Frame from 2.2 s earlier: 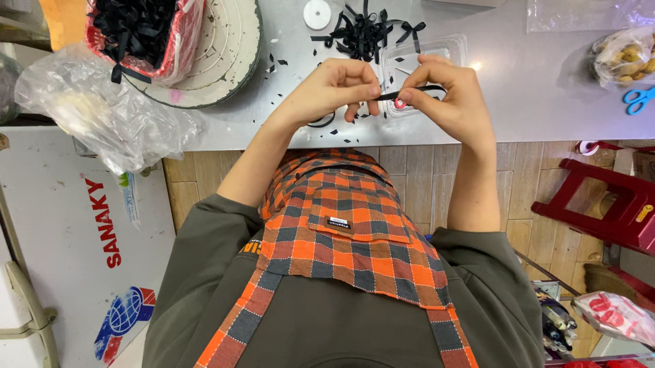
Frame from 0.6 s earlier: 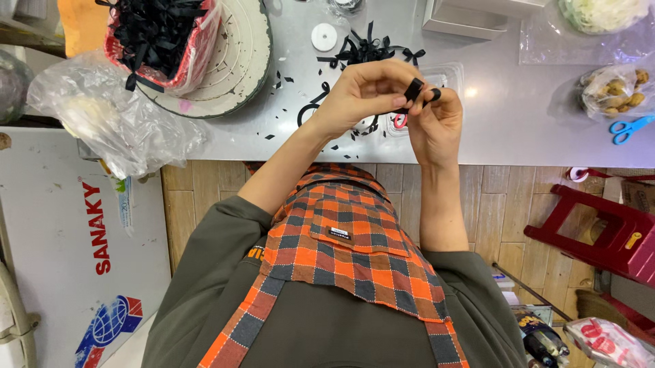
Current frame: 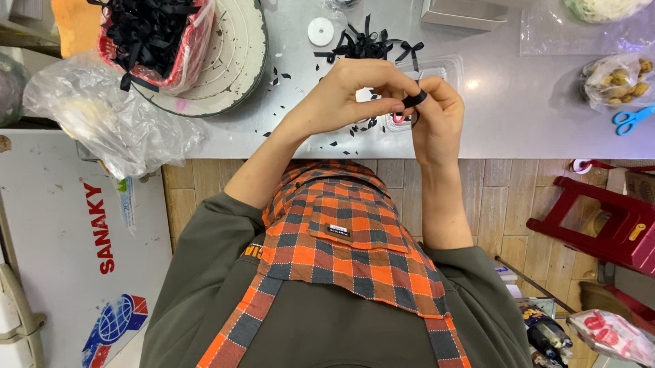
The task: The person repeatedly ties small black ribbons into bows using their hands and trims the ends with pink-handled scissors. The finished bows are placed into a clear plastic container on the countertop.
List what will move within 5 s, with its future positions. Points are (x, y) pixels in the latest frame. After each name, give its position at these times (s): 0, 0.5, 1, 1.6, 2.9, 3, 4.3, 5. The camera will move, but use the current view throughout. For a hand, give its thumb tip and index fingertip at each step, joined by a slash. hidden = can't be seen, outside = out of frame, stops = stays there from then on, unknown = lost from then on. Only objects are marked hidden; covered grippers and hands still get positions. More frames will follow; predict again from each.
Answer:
black ribbon bow: (413, 100) (411, 106) (404, 112) (410, 98) (414, 97) (410, 95) (430, 104) (413, 105)
left hand: (401, 109)/(414, 92) (396, 116)/(414, 99) (399, 101)/(395, 75) (401, 90)/(401, 84) (407, 106)/(400, 69) (404, 102)/(400, 68) (405, 111)/(407, 67) (400, 105)/(409, 94)
right hand: (417, 92)/(414, 95) (412, 116)/(407, 101) (418, 122)/(418, 112) (417, 100)/(427, 97) (414, 102)/(422, 92) (420, 93)/(424, 92) (426, 103)/(434, 98) (415, 105)/(428, 104)

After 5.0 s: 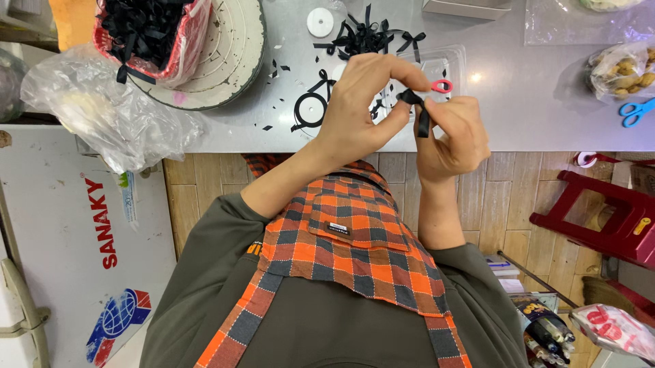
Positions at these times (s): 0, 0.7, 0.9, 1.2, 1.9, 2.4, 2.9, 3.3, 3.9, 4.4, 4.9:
black ribbon bow: (416, 101) (407, 95) (417, 102) (421, 104) (427, 105) (444, 100) (430, 104) (426, 104) (421, 102) (423, 105) (416, 113)
left hand: (402, 101)/(412, 90) (402, 81)/(401, 67) (405, 88)/(408, 77) (413, 96)/(415, 89) (408, 95)/(411, 88) (408, 104)/(394, 66) (405, 107)/(425, 80) (411, 93)/(415, 81) (401, 89)/(387, 86) (404, 99)/(390, 76) (405, 107)/(400, 61)
right hand: (418, 102)/(431, 101) (417, 110)/(416, 104) (426, 93)/(432, 85) (446, 89)/(424, 89) (458, 94)/(458, 85) (470, 87)/(479, 77) (448, 90)/(458, 86) (435, 92)/(445, 86) (443, 104)/(455, 119) (444, 104)/(452, 120) (430, 125)/(436, 105)

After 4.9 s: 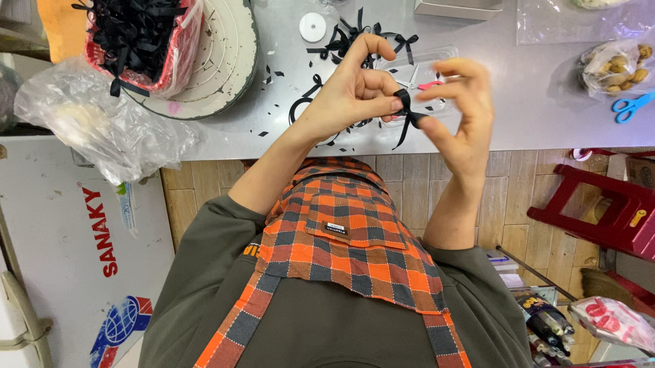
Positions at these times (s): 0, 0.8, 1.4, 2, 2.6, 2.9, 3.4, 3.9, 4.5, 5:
black ribbon bow: (407, 111) (413, 90) (407, 92) (421, 91) (400, 54) (395, 48) (384, 42) (391, 47) (397, 49) (360, 41)
pink-handled scissors: (417, 88) (417, 88) (417, 88) (417, 88) (408, 93) (413, 91) (441, 82) (391, 120) (391, 120) (413, 96)
left hand: (396, 106)/(390, 61) (405, 97)/(389, 56) (403, 106)/(397, 63) (403, 121)/(402, 86) (384, 94)/(389, 79) (380, 89)/(391, 68) (373, 92)/(382, 49) (374, 107)/(389, 61) (375, 108)/(395, 64) (353, 74)/(362, 38)
right hand: (422, 124)/(427, 103) (415, 91)/(424, 98) (412, 99)/(424, 101) (424, 90)/(439, 87) (400, 109)/(421, 84) (408, 111)/(423, 93) (433, 103)/(446, 88) (400, 149)/(389, 113) (401, 150)/(386, 111) (414, 123)/(418, 93)

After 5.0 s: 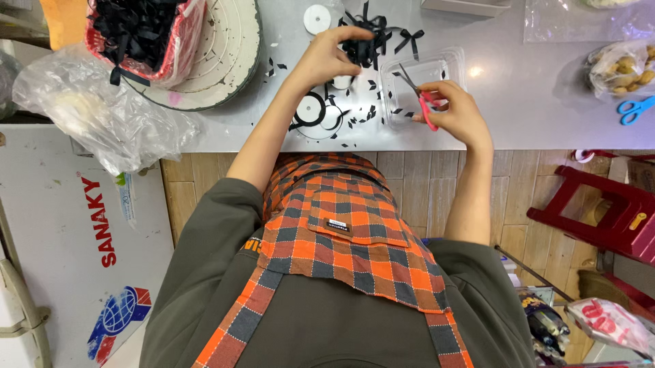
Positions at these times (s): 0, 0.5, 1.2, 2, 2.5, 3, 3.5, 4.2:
black ribbon bow: hidden (362, 87) (379, 87) (388, 114) (422, 99) (411, 89) (419, 87) (413, 99)
pink-handled scissors: (420, 94) (437, 86) stops
left hand: (358, 71)/(368, 34) (369, 77)/(365, 41) (391, 76)/(377, 42) (381, 106)/(376, 103) (384, 107)/(386, 110) (398, 94)/(412, 81) (401, 98)/(414, 81) (403, 107)/(417, 88)
right hand: (419, 121)/(423, 91) (385, 109)/(391, 96) (387, 88)/(389, 83) (418, 100)/(406, 92) (466, 97)/(460, 102) (422, 99)/(422, 88) (432, 83)/(426, 82) (413, 102)/(410, 92)

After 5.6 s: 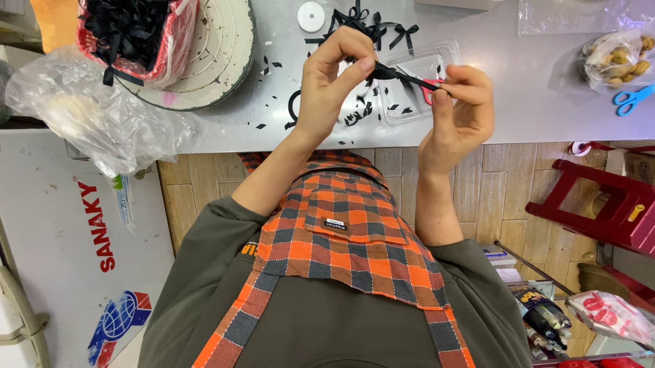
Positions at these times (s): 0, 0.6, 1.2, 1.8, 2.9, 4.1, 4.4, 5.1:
black ribbon bow: (399, 76) (415, 98) (418, 86) (428, 86) (418, 89) (410, 102) (410, 105) (419, 105)
left hand: (373, 64)/(370, 69) (407, 109)/(398, 60) (401, 95)/(404, 68) (403, 104)/(410, 69) (404, 84)/(409, 73) (391, 93)/(391, 88) (393, 100)/(385, 79) (400, 122)/(388, 70)
right hand: (436, 86)/(443, 87) (459, 84)/(466, 87) (408, 95)/(413, 83) (420, 93)/(426, 97) (428, 97)/(437, 78) (431, 91)/(438, 81) (439, 99)/(448, 100) (445, 86)/(458, 83)

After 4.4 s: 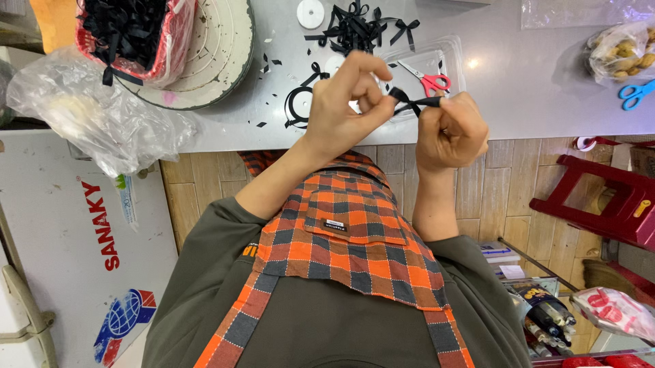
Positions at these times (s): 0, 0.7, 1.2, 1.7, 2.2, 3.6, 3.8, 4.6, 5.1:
black ribbon bow: (411, 103) (420, 104) (411, 101) (403, 90) (403, 90) (403, 88) (399, 108) (413, 92) (430, 90)
left hand: (395, 98)/(386, 77) (401, 120)/(389, 68) (390, 108)/(401, 81) (387, 86)/(395, 71) (389, 80)/(381, 86) (395, 93)/(379, 56) (393, 100)/(385, 59) (403, 98)/(400, 101) (407, 99)/(411, 67)
right hand: (440, 97)/(450, 98) (447, 84)/(460, 81) (425, 86)/(439, 87) (413, 82)/(425, 84) (417, 83)/(420, 85) (411, 102)/(432, 90) (423, 114)/(424, 94) (413, 103)/(422, 96) (431, 97)/(440, 94)

